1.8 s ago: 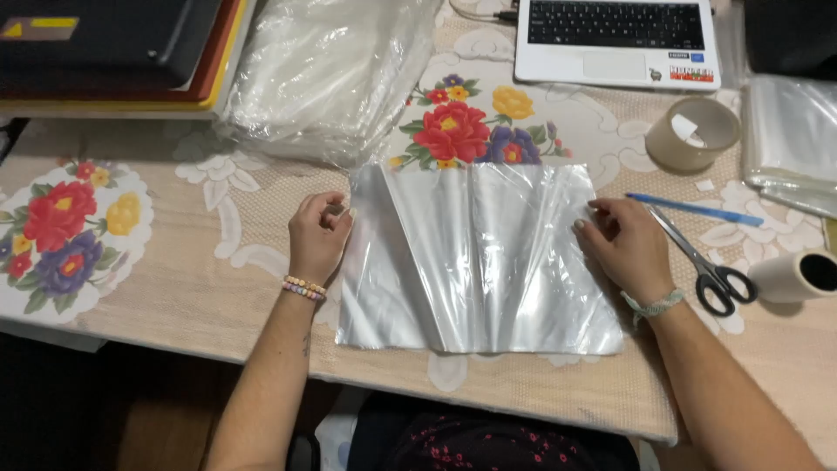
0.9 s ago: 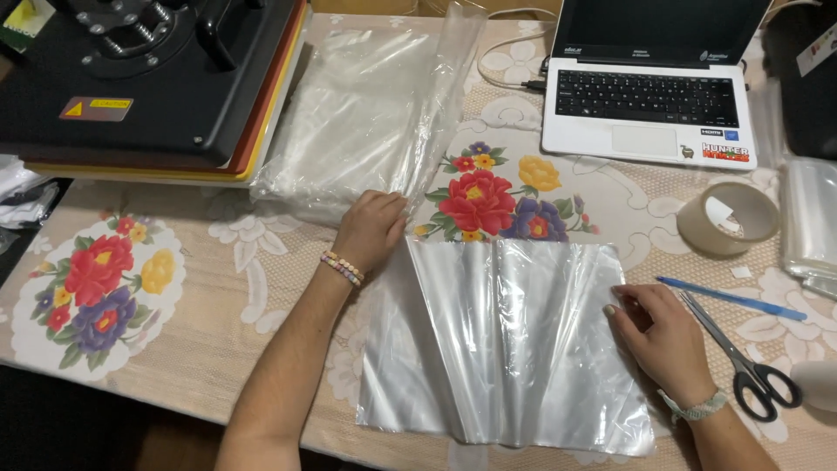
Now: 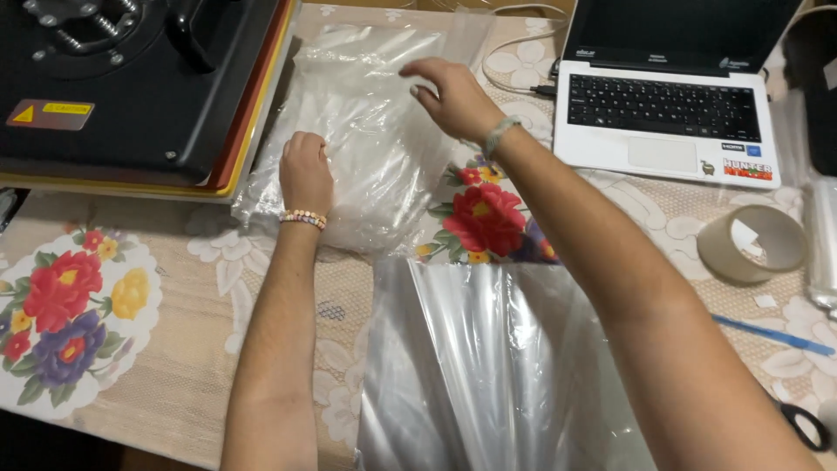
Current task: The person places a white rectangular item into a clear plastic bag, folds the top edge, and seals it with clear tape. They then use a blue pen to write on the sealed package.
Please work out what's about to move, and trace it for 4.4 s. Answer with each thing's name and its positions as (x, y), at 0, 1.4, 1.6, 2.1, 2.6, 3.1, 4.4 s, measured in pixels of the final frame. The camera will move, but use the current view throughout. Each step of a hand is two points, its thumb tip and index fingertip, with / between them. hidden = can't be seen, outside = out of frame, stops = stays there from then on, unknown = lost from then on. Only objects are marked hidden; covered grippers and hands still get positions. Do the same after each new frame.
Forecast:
thin folded bundle of clear plastic bags: hidden hidden hidden hidden (471, 41) (430, 228) (156, 361)
large plastic pack of clear bags: (366, 133) (355, 154) (348, 153) (352, 154) (336, 152) stops
left hand: (314, 153)/(325, 154) (334, 159)/(339, 163) (337, 160)/(341, 162) (349, 167)/(343, 165) (284, 124)/(294, 89) (281, 309)/(339, 267) (294, 290)/(263, 231)
right hand: (413, 87)/(398, 73) (419, 108)/(422, 115) unknown

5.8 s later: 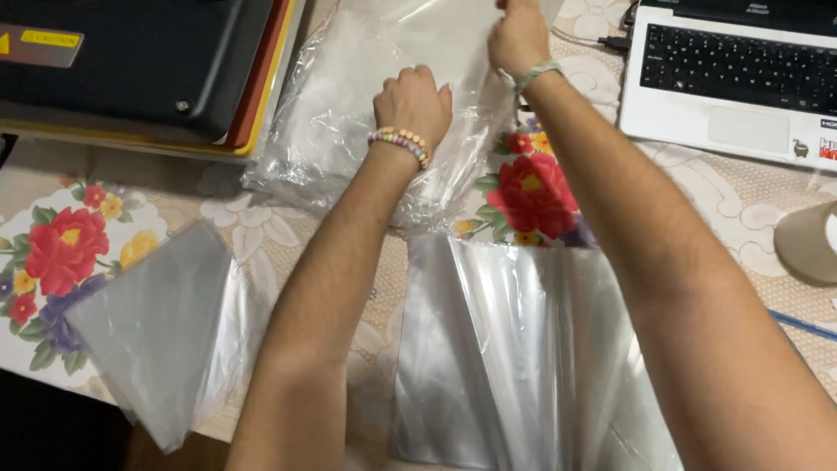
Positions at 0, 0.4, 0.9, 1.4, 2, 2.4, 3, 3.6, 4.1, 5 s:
thick silvery stack of clear plastic bags: (543, 353) (543, 353) (543, 353) (543, 353) (543, 353) (543, 353) (543, 353) (555, 342) (547, 360) (637, 393)
thin folded bundle of clear plastic bags: (167, 334) (167, 334) (167, 334) (167, 334) (180, 312) (137, 340) (186, 314) stops
large plastic pack of clear bags: (386, 98) (400, 92) (417, 88) (417, 88) (408, 113) stops
left hand: (450, 87)/(424, 86) (505, 70)/(479, 43) (447, 42)/(436, 39) (501, 63)/(468, 44) (259, 335)/(221, 304) (192, 335)/(182, 328) (389, 345)/(370, 318) (445, 365)/(420, 330) (439, 356)/(441, 315) (641, 354)/(697, 360)
right hand: (507, 26)/(495, 6) (525, 95)/(501, 83) (543, 101)/(512, 89) (530, 94)/(525, 86) unknown

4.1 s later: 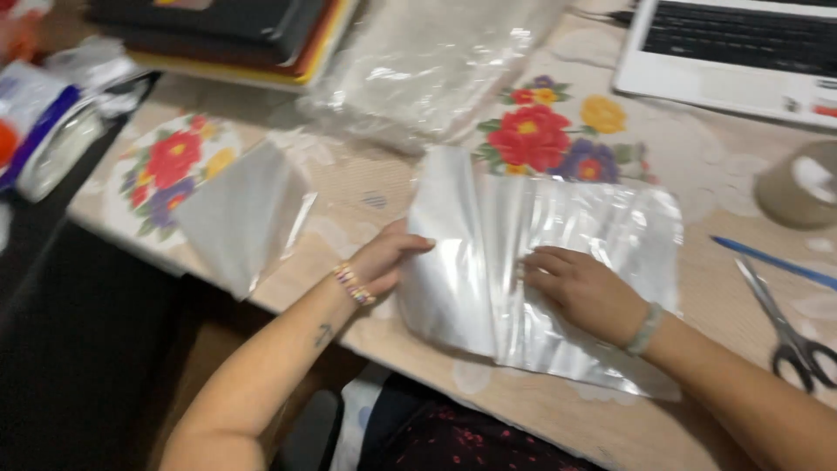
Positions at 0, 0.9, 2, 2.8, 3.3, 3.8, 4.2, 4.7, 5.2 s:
thick silvery stack of clear plastic bags: (530, 268) (602, 290) (608, 288) (610, 288) (585, 253) (594, 253) (588, 246) (581, 246) (578, 251)
left hand: (436, 243)/(445, 220) (568, 195)/(636, 236) (578, 271)/(562, 224) (575, 278)/(573, 268) (549, 230)/(547, 199) (588, 315)/(605, 247) (579, 315)/(587, 239) (584, 315)/(597, 245) (604, 284)/(599, 233)
right hand: (534, 290)/(524, 283) (626, 287)/(600, 271) (645, 284)/(661, 275) (640, 274)/(640, 266) (651, 274)/(684, 241) (655, 268)/(685, 225) (615, 281)/(636, 241) (619, 279)/(644, 235) (633, 251)/(673, 208)

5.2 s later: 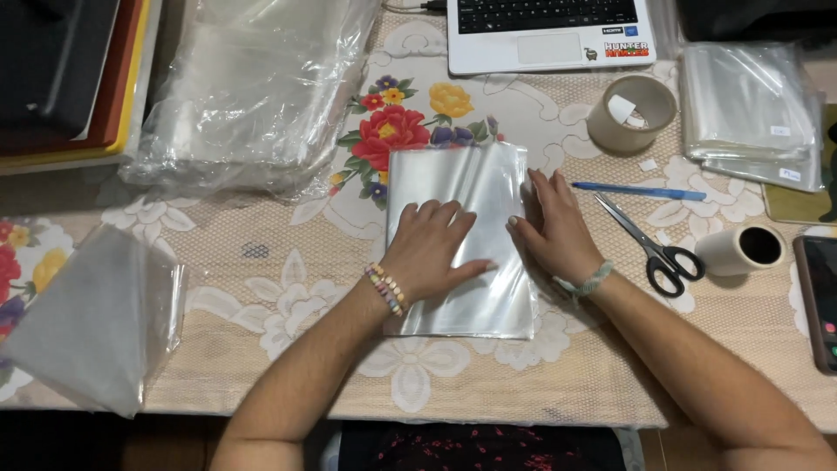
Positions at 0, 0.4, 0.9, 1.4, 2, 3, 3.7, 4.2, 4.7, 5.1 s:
single clear plastic bag: hidden hidden hidden hidden hidden (466, 239) (490, 238) (611, 166) (656, 184) (626, 198)
left hand: (493, 263)/(475, 215) (501, 167)/(490, 129) (510, 176)/(501, 127) (515, 193)/(527, 184) (520, 283)/(532, 252) (523, 300)/(538, 244) (523, 303)/(516, 251) (523, 301)/(513, 253) (481, 180)/(519, 175) (455, 189)/(494, 165)
right hand: (508, 223)/(527, 174) (515, 198)/(524, 158) (525, 188)/(540, 154) (520, 192)/(537, 162) (525, 205)/(530, 173) (531, 200)/(541, 172) (542, 182)/(546, 182) (708, 79)/(712, 75) outside outside

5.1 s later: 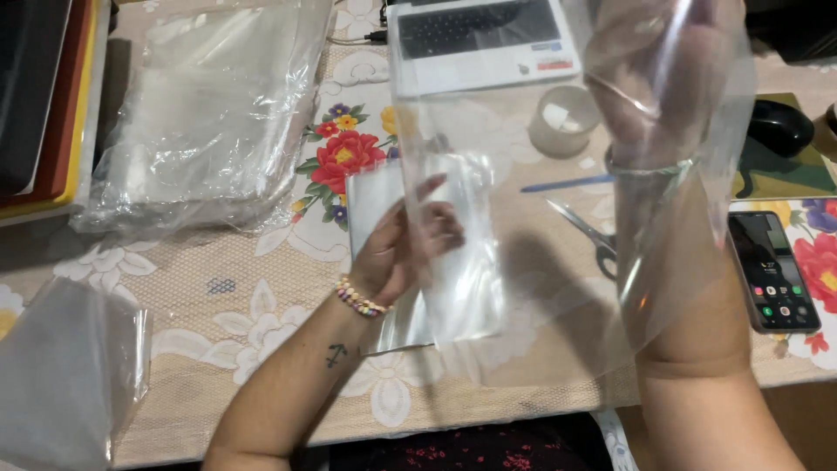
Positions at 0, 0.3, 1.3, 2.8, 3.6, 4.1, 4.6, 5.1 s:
thick silvery stack of clear plastic bags: (424, 253) (424, 253) (424, 253) (424, 253) (424, 253) (424, 252) (443, 249) (442, 252)
single clear plastic bag: (562, 196) (464, 228) (418, 261) (427, 254) (357, 211) stops
left hand: (408, 205)/(443, 180) (303, 225)/(292, 203) (393, 391)/(400, 387) (359, 176)/(359, 161) (293, 270)/(293, 272) (365, 328)/(361, 310) (413, 285)/(409, 282) (404, 287)/(398, 275)
right hand: outside (600, 108)/(590, 82) (385, 122)/(372, 120) (493, 322)/(469, 315) (523, 234)/(522, 217) (492, 269)/(494, 274) (499, 263)/(502, 267) (487, 274)/(492, 269)

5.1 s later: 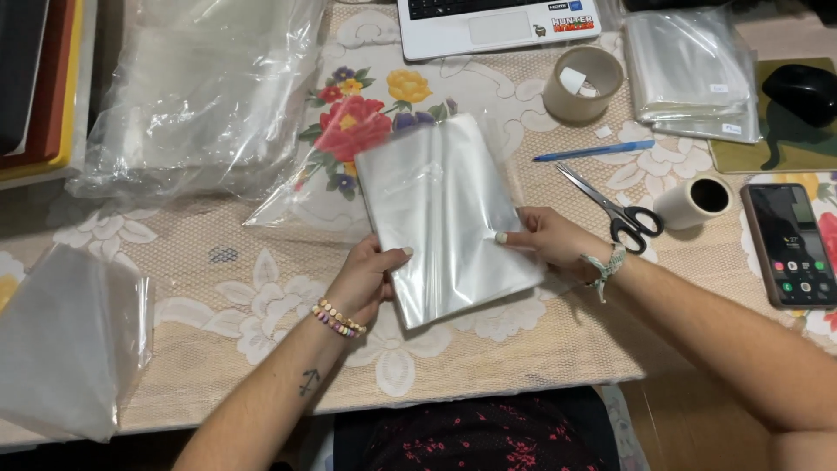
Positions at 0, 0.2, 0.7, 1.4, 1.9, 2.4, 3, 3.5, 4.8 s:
thick silvery stack of clear plastic bags: (447, 220) (441, 239) (451, 244) (476, 244) (508, 249) (531, 247) (542, 248) (479, 277) (492, 269)
single clear plastic bag: (356, 170) (356, 170) (356, 170) (356, 170) (360, 173) (363, 179) (363, 190) (354, 188) (357, 202)
left hand: (408, 254)/(402, 243) (417, 272)/(411, 258) (425, 282)/(426, 270) (482, 301)/(481, 312) (390, 263)/(386, 246) (362, 254)/(378, 254) (384, 254)/(398, 248) (375, 263)/(386, 215) (397, 301)/(399, 247)
right hand: (494, 242)/(499, 237) (499, 252)/(499, 249) (597, 248)/(535, 302) (537, 270)/(543, 256) (549, 265)/(561, 250) (600, 291)/(600, 255) (657, 301)/(647, 286) (557, 313)/(548, 302) (560, 293)/(555, 289)

